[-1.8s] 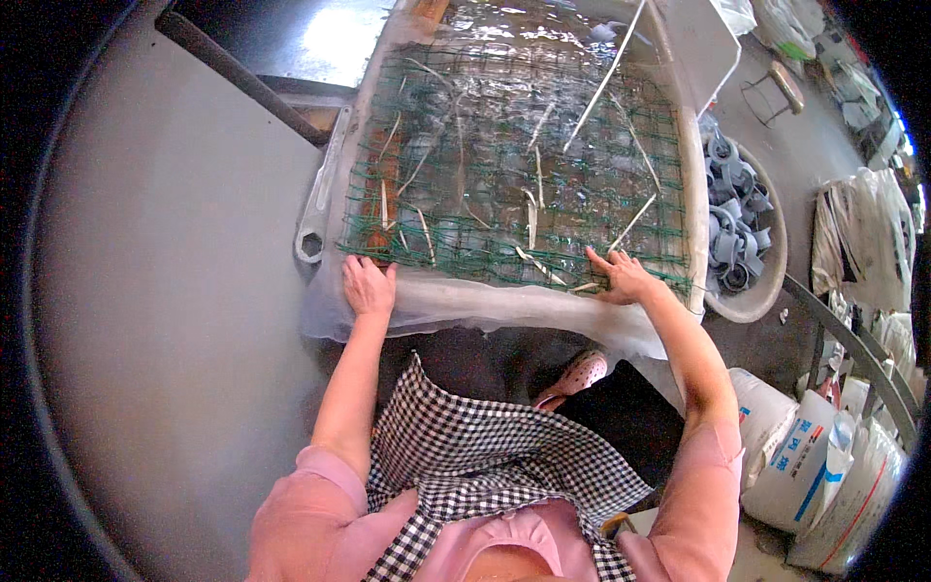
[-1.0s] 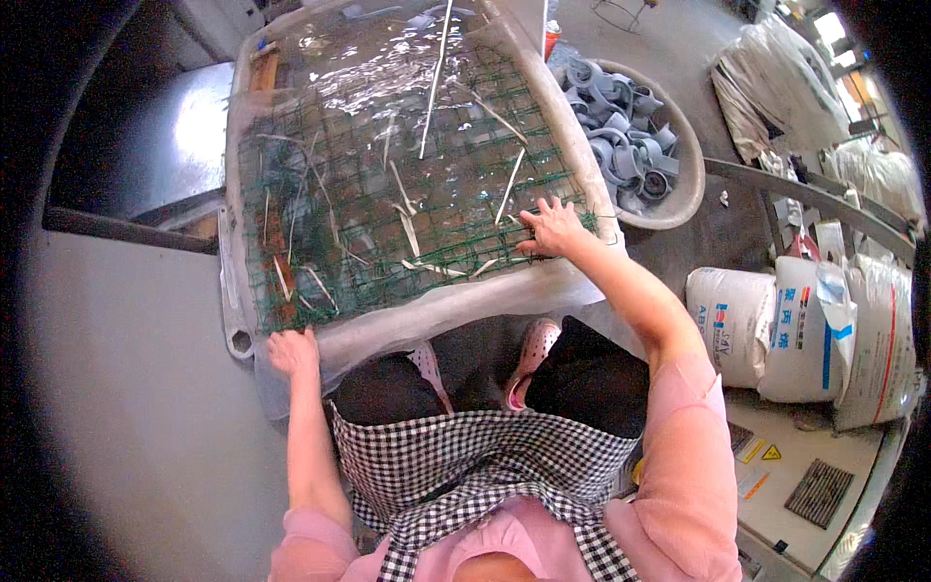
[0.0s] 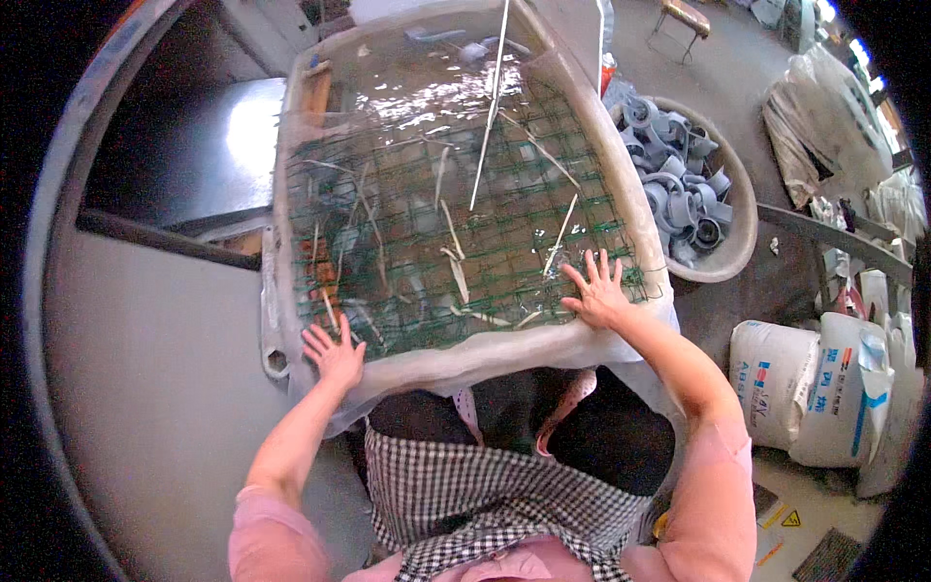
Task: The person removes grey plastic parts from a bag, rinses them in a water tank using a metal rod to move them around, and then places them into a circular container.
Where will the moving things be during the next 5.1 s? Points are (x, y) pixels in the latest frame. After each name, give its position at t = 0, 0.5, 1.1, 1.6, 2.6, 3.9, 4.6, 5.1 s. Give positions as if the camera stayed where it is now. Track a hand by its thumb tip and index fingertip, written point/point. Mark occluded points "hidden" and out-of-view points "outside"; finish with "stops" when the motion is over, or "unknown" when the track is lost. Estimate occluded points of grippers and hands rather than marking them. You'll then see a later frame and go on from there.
left hand: (362, 347)/(338, 317) (356, 357)/(333, 326) (376, 389)/(354, 373) (531, 356)/(498, 349) (735, 62)/(717, 62) outside outside outside
right hand: (565, 301)/(567, 266) (557, 314)/(559, 275) (811, 327)/(820, 294) unknown

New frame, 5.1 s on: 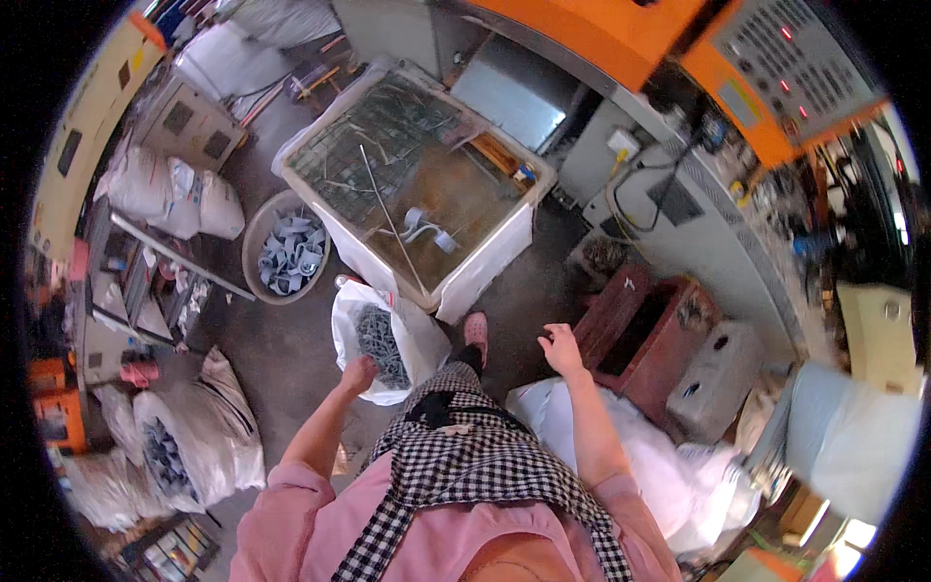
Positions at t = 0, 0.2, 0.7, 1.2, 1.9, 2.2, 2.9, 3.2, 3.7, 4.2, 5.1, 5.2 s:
long thin metal rod: (391, 218) (391, 218) (391, 218) (389, 220) (400, 228) (400, 228) (394, 224) (401, 220) (444, 226) (439, 205) (423, 253) (423, 255)
grey plastic jug top with handle: (442, 240) (442, 240) (442, 240) (442, 240) (441, 232) (451, 230) (466, 223) (477, 213) stops
grey plastic jug top with handle: (415, 218) (415, 218) (415, 218) (415, 218) (453, 217) (465, 223) (477, 215) (488, 206) hidden hidden hidden hidden
left hand: (378, 372)/(373, 367) (407, 322)/(401, 320) (432, 287)/(422, 286) (430, 276)/(414, 270) (445, 245)/(443, 247) (455, 236)/(455, 239) (430, 272)/(419, 271) (428, 297)/(428, 300) (436, 297)/(432, 301) (441, 236)/(440, 244) (433, 338)/(431, 343) (434, 344)/(432, 349)
right hand: (542, 338)/(547, 326) (527, 282)/(530, 271) (476, 233)/(465, 217) (422, 218)/(405, 216) (457, 227)/(455, 214) (469, 235)/(468, 216) (484, 226)/(475, 212) (493, 218)/(487, 202) (494, 211)/(492, 200) stops

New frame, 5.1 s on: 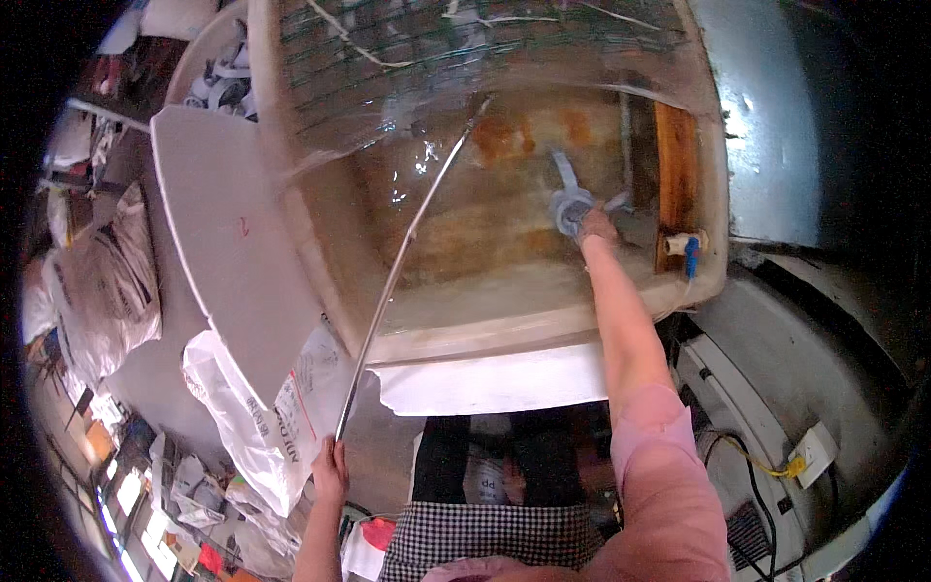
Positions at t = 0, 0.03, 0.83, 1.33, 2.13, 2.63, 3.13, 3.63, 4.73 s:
long thin metal rod: (402, 262) (398, 266) (363, 180) (355, 262) (351, 238) (351, 189) (337, 238) (342, 201) (326, 216)
grey plastic jug top with handle: (573, 211) (572, 211) (566, 212) (568, 215) (554, 213) (555, 213) (556, 211) (549, 212) (545, 213)
left hand: (340, 442)/(336, 439) (338, 454)/(334, 451) (354, 249)/(351, 252) (353, 414)/(351, 414) (368, 343)/(369, 344) (365, 245)/(362, 253) (347, 347)/(344, 342) (355, 283)/(351, 282) (345, 303)/(344, 302)
right hand: (589, 220)/(603, 198) (589, 222)/(602, 199) (580, 221)/(594, 203) (585, 225)/(598, 204) (575, 222)/(582, 198) (572, 214)/(584, 199) (573, 227)/(588, 192) (566, 221)/(578, 194) (568, 225)/(575, 192)

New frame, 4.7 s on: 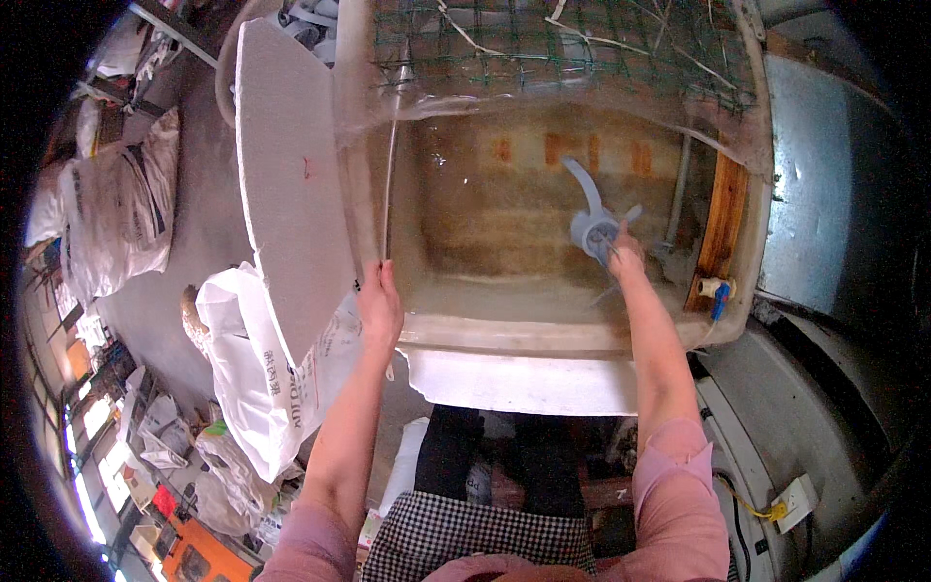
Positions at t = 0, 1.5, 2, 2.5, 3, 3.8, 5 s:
long thin metal rod: (390, 182) (419, 222) (424, 201) (422, 169) (406, 183) (410, 184) (494, 198)
left hand: (387, 274)/(383, 273) (374, 377)/(371, 375) (408, 313)/(403, 311) (413, 281)/(407, 281) (404, 301)/(400, 298) (393, 302)/(388, 298) (446, 302)/(442, 301)

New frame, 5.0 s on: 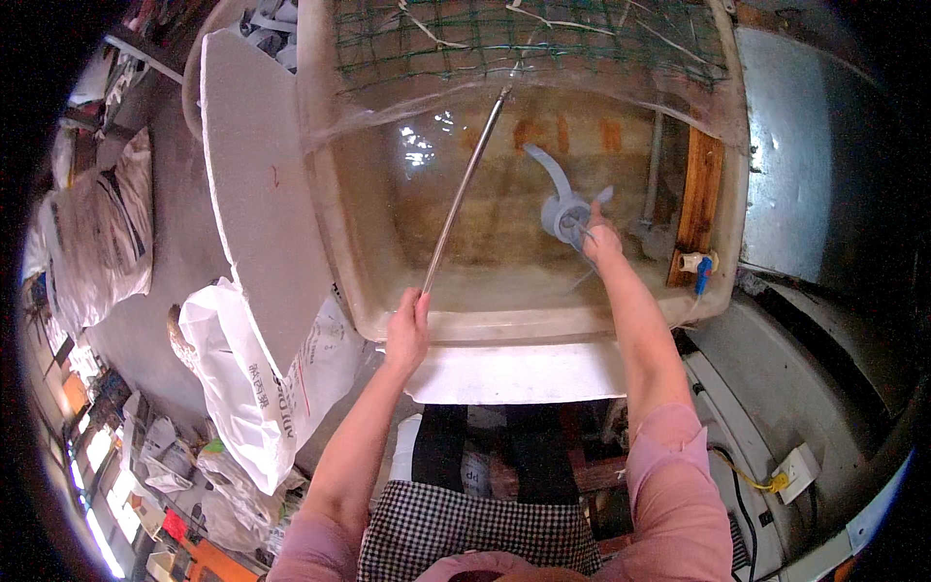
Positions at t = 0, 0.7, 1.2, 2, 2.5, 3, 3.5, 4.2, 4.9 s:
long thin metal rod: (463, 189) (381, 176) (381, 172) (371, 198) (402, 193) stops
grey plastic jug top with handle: (566, 217) (558, 213) (552, 215) (540, 201) (533, 207) (529, 199) (528, 199) (483, 207) (468, 162)
left hand: (425, 298)/(421, 297) (391, 291)/(388, 289) (382, 277)/(378, 278) (366, 285)/(358, 289) (533, 235)/(505, 195) (521, 236)/(519, 202) (532, 231)/(531, 204) (498, 240)/(488, 219) (478, 185)/(461, 167)
right hand: (585, 226)/(596, 199) (582, 227)/(588, 199) (573, 224)/(581, 198) (561, 215)/(571, 193) (549, 221)/(559, 196) (534, 211)/(544, 219) (538, 215)/(551, 214) (669, 188)/(659, 158) (553, 198)/(537, 185)

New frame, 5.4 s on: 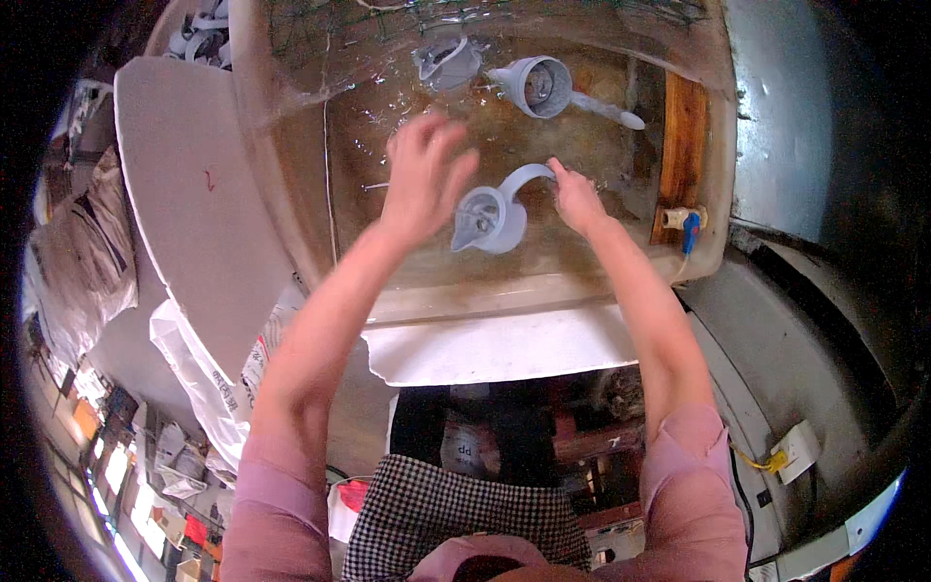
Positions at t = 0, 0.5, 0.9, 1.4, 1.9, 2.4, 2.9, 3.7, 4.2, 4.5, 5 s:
grey plastic jug top with handle: (489, 220) (475, 234) (473, 244) (449, 279) (428, 124) (475, 51) hidden hidden hidden hidden hidden
grey plastic jug top with handle: (537, 86) (537, 86) (537, 86) (537, 86) (581, 135) (594, 141) (531, 166) (516, 195) (521, 200) (519, 204) (520, 208)
left hand: (469, 170)/(458, 135) (481, 285)/(470, 245) (487, 293)/(478, 249) (458, 326)/(454, 286) (452, 149)/(424, 141) (481, 62)/(459, 41) (515, 194)/(523, 139) (522, 238)/(522, 200) (532, 237)/(528, 202) (539, 241)/(529, 209) (527, 244)/(522, 214)
right hand: (558, 187)/(549, 165) (519, 194)/(505, 170) (507, 196)/(496, 173) (554, 131)/(547, 96) (605, 147)/(610, 113) (598, 163)/(607, 138) (538, 199)/(544, 143) (528, 200)/(527, 193) (537, 199)/(532, 191) (536, 204)/(541, 189) (527, 217)/(548, 184)

